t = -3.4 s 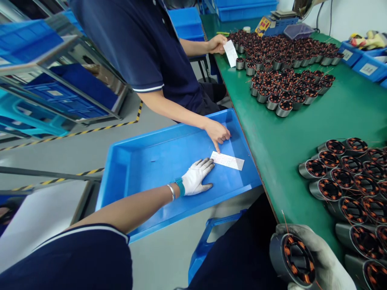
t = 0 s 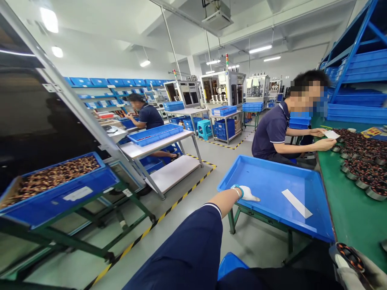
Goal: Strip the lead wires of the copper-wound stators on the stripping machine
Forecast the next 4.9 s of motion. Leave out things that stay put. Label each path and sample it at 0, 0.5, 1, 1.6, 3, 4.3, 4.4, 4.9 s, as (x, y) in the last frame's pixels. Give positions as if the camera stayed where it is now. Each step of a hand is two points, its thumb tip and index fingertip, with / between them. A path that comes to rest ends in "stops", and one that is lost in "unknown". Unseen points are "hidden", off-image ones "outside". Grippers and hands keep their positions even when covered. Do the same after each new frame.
copper-wound stator: hidden hidden (347, 265) (337, 259) (335, 252) stops

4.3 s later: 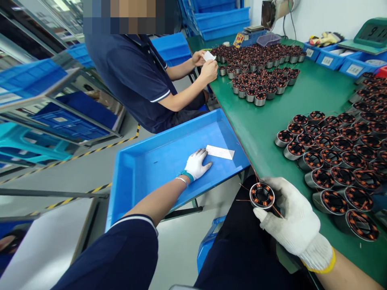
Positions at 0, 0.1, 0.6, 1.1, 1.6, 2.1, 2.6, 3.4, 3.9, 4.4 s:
left hand: (211, 162)/(208, 152) (211, 163)/(208, 152) (212, 163)/(208, 150) (158, 157)/(140, 138) (205, 161)/(197, 150) stops

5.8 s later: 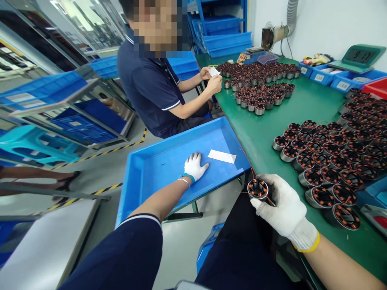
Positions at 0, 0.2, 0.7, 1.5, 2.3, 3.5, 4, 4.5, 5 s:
copper-wound stator: (258, 189) (260, 189) (276, 203) (317, 239) (308, 223) (278, 143) (322, 225) hidden hidden
left hand: (208, 163)/(202, 154) (208, 163)/(203, 155) (234, 177)/(230, 162) outside/(320, 214) (324, 243)/(302, 206) (286, 155)/(276, 125) (318, 240)/(313, 164) unknown

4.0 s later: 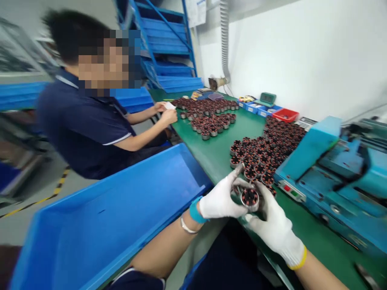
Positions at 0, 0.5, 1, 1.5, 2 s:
copper-wound stator: (249, 197) (359, 245) (363, 210) (362, 208) (354, 228)
left hand: (247, 207)/(241, 162) (364, 282)/(351, 226) (384, 230)/(363, 207) (378, 222)/(358, 205) (367, 244)/(356, 212)

